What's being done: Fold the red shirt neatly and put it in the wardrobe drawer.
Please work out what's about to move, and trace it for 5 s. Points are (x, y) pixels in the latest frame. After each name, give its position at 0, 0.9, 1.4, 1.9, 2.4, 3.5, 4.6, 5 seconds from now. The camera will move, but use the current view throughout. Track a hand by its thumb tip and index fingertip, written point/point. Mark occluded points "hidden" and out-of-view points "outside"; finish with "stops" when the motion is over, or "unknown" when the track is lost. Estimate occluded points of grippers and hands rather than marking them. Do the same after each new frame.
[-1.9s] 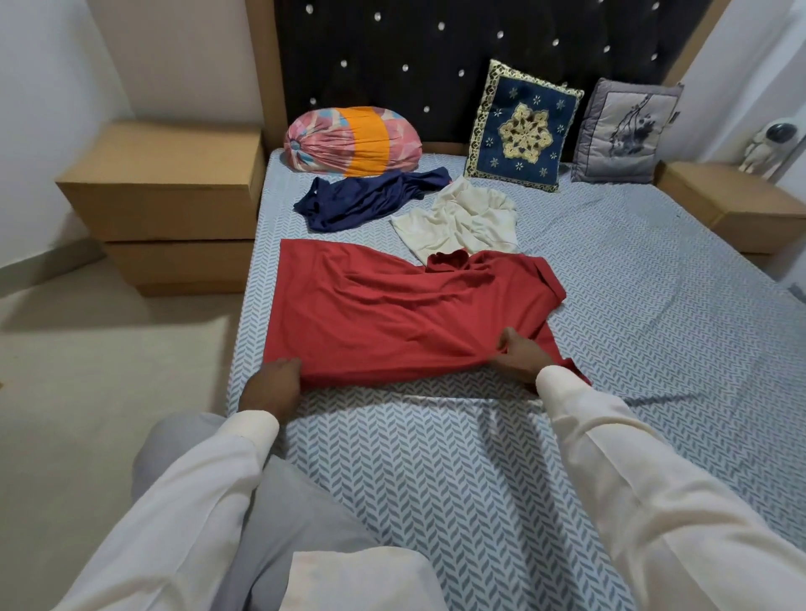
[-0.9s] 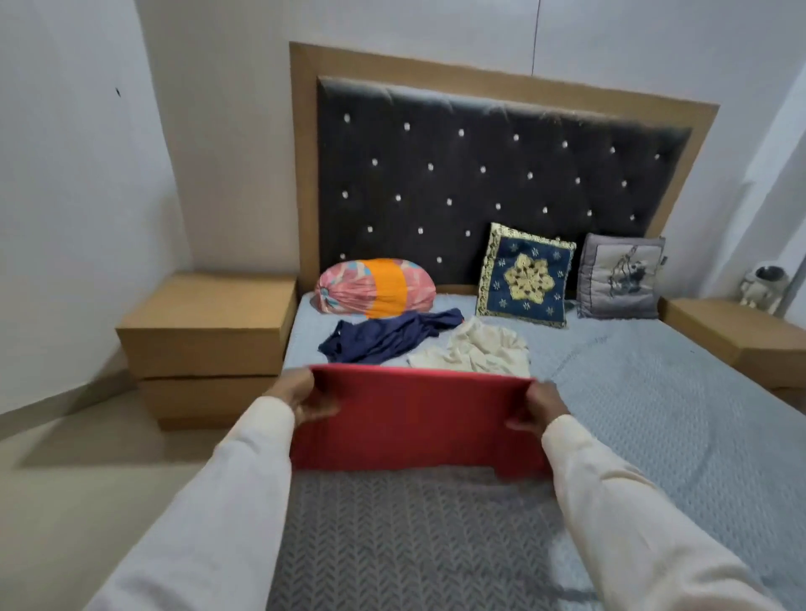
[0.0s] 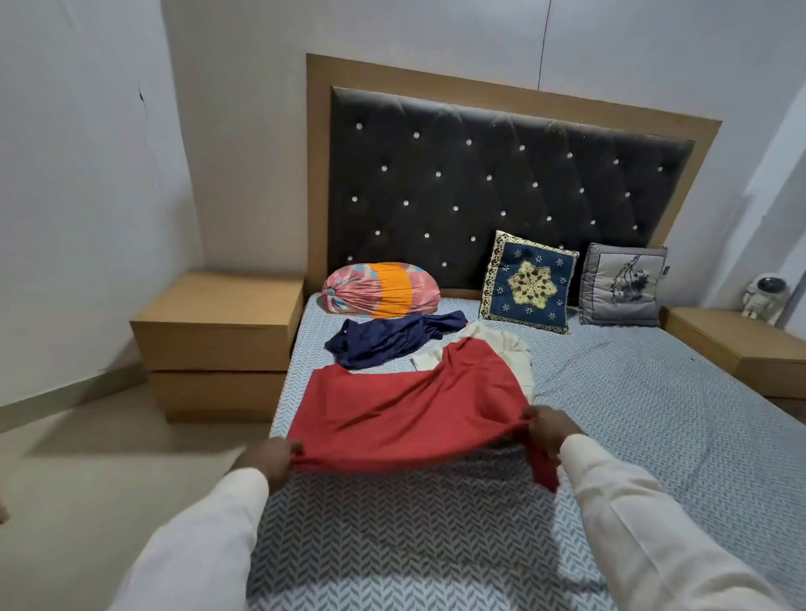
red shirt: (416, 412) (423, 518) (439, 538) (442, 546) (453, 551) (449, 547) (448, 545) (446, 540)
left hand: (289, 460)/(300, 450) (262, 610)/(267, 593) outside outside outside/(406, 563) (456, 588)/(458, 495) (455, 578)/(438, 505) (432, 579)/(431, 533)
right hand: (527, 431)/(519, 423) (608, 564)/(596, 545) (649, 598)/(643, 593) outside outside (587, 486)/(600, 497) (675, 581)/(682, 601) outside

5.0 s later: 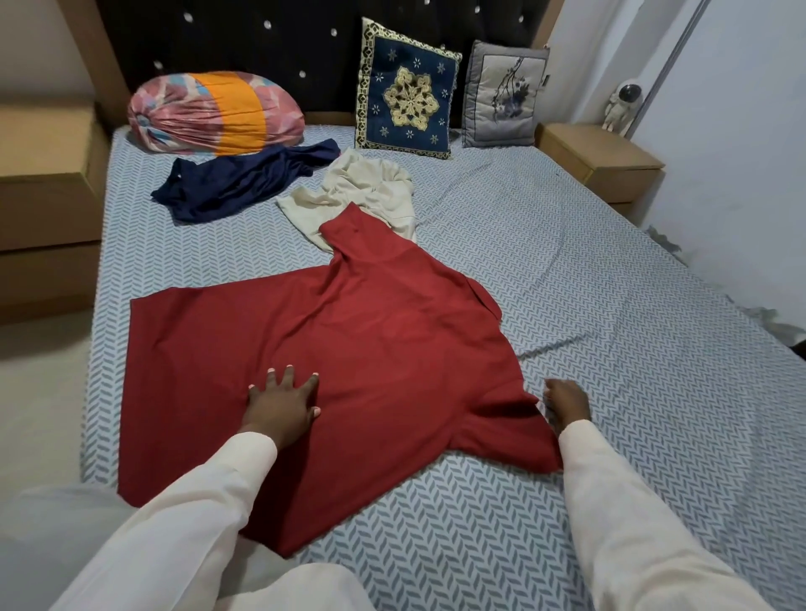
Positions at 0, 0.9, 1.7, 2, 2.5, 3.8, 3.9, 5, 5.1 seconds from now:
red shirt: (330, 372) (333, 382) (317, 375) (306, 368) (297, 368) (316, 393) (316, 393) (326, 386) (326, 387)
left hand: (318, 406)/(314, 370) (279, 478)/(283, 418) (167, 324)/(171, 289) (178, 312)/(175, 298) (140, 297)/(123, 289) (214, 513)/(193, 487) (250, 556)/(232, 529) (205, 509)/(196, 508) (192, 517)/(192, 503)
right hand: (544, 379)/(540, 389) (450, 468)/(452, 452) (341, 284)/(336, 261) (340, 274)/(331, 272) (327, 260)/(330, 256) (334, 523)/(330, 487) (303, 553)/(300, 509) (372, 474)/(365, 456) (404, 462)/(400, 449)

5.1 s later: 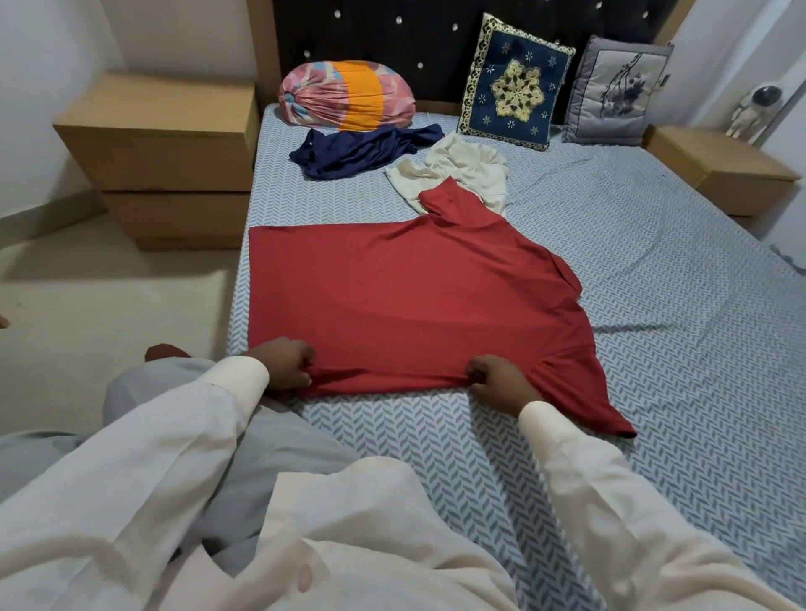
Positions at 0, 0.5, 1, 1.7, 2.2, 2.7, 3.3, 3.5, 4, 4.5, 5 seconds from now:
red shirt: (418, 306) (421, 308) (413, 279) (416, 274) (411, 277) (407, 277) (412, 278) (412, 277) (412, 276) (406, 272) (407, 278)
left hand: (305, 381)/(305, 373) (279, 394)/(276, 391) (256, 318)/(259, 319) (244, 317)/(238, 316) (328, 308)/(316, 298) (329, 307)/(321, 303) (305, 309)/(296, 307) (293, 309)/(286, 306) (280, 305)/(278, 304) (326, 325)/(312, 300) (345, 331)/(331, 293)
right hand: (473, 389)/(470, 381) (526, 374)/(529, 376) (496, 289)/(496, 294) (477, 279)/(477, 285) (487, 341)/(500, 317) (550, 233)/(562, 225) (569, 281)/(580, 284) (562, 297)/(578, 288) (452, 285)/(451, 284) (401, 316)/(402, 304) (546, 310)/(557, 295)

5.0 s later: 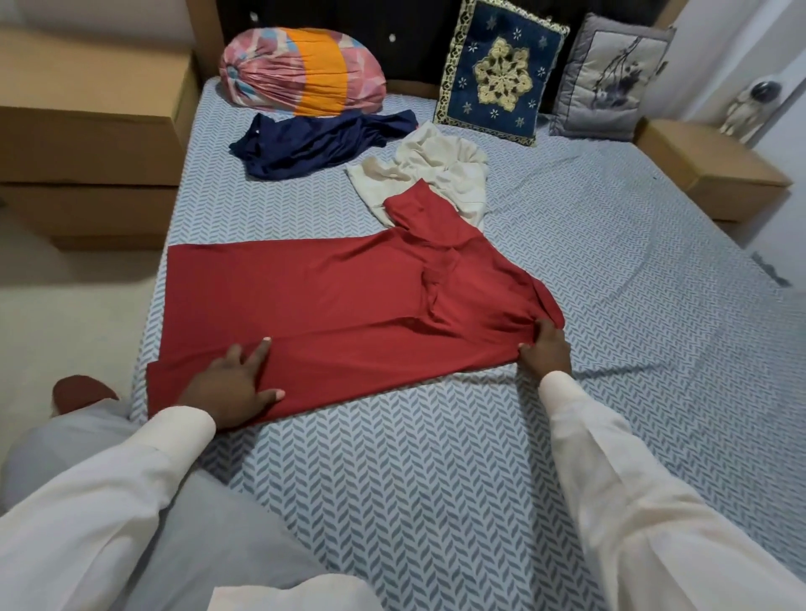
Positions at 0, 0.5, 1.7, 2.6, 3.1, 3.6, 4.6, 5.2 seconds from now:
red shirt: (363, 315) (364, 315) (365, 326) (371, 335) (363, 331) (359, 334) (367, 336) (374, 335)
left hand: (282, 387)/(267, 336) (265, 329)/(246, 306) (158, 333)/(160, 332) (218, 317)/(191, 292) (323, 337)/(316, 304) (324, 338)/(316, 303) (310, 333)/(301, 311) (213, 358)/(220, 341)
right hand: (523, 350)/(537, 331) (433, 296)/(445, 279) (426, 299)/(424, 292) (436, 305)/(452, 269) (470, 265)/(489, 249) (520, 271)/(544, 271) (442, 291)/(442, 281) (426, 301)/(426, 296)

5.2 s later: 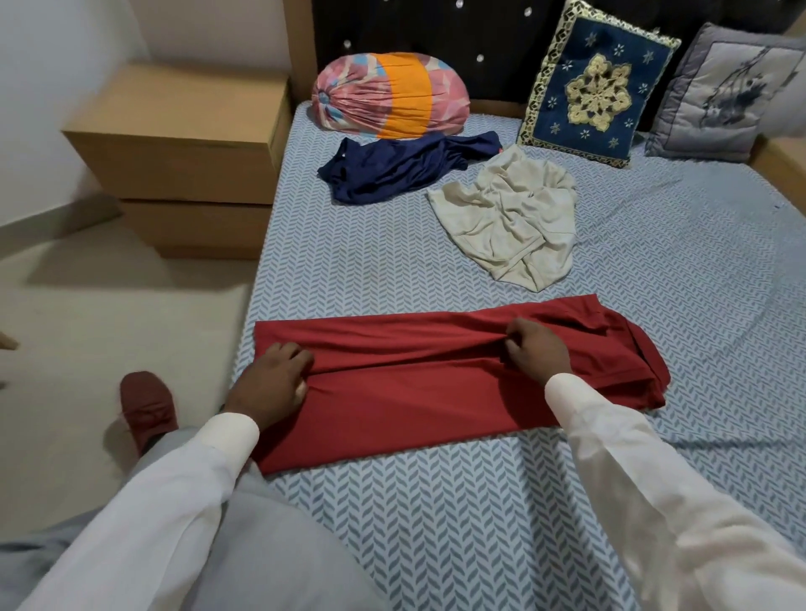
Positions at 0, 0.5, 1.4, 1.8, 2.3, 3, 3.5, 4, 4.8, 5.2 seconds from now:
red shirt: (453, 378) (452, 380) (430, 383) (455, 382) (466, 384) (485, 374) (481, 374) (476, 375) (363, 386) (401, 383)
left hand: (296, 389)/(304, 372) (249, 388)/(250, 386) (308, 357)/(277, 336) (286, 394)/(251, 387) (285, 422)/(280, 417) (361, 437)/(354, 415) (328, 423)/(293, 409) (334, 425)/(312, 433) (104, 416)/(106, 399) (287, 389)/(259, 353)
right hand: (508, 344)/(509, 338) (503, 361)/(508, 356) (492, 352)/(517, 310) (387, 378)/(383, 360) (242, 376)/(285, 342) (327, 358)/(345, 323) (328, 372)/(332, 365) (330, 363)/(339, 361) (137, 346)/(164, 319) (351, 370)/(349, 323)

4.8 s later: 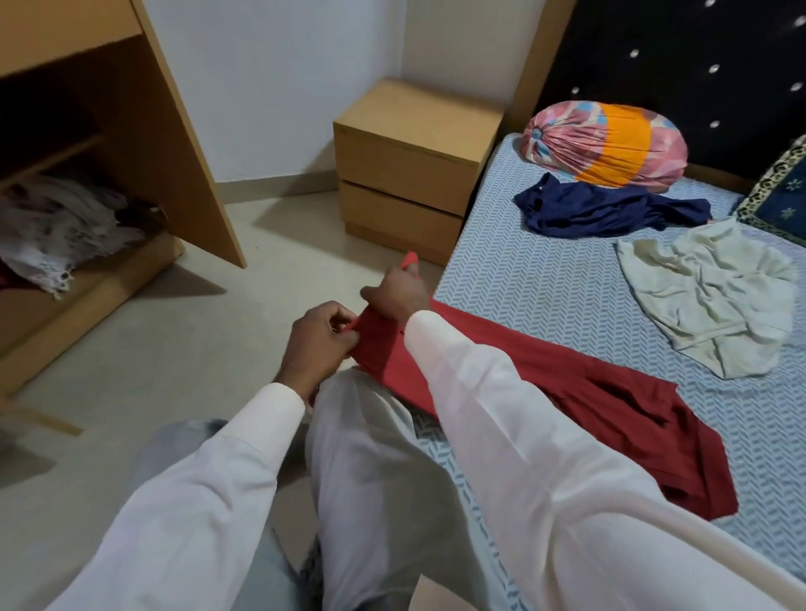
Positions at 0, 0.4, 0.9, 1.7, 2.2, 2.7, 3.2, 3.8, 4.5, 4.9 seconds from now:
red shirt: (544, 397) (569, 410) (599, 420) (604, 423) (583, 416) (583, 410) (550, 403) (513, 386) (516, 385) (553, 363)
left hand: (354, 338)/(359, 326) (472, 373)/(451, 334) (521, 425)/(524, 382) (523, 433)/(531, 384) (518, 440)/(532, 397) (525, 426)/(525, 388) (476, 415)/(473, 420) (505, 421)/(509, 392) (577, 491)/(585, 442) (569, 410)/(584, 376)
right hand: (372, 296)/(390, 282) (522, 380)/(526, 337) (672, 442)/(671, 395) (623, 404)/(639, 384) (527, 339)/(512, 330) (528, 328)/(531, 327) (496, 331)/(518, 318) (523, 348)/(522, 345) (600, 376)/(580, 366) (641, 352)/(630, 337)

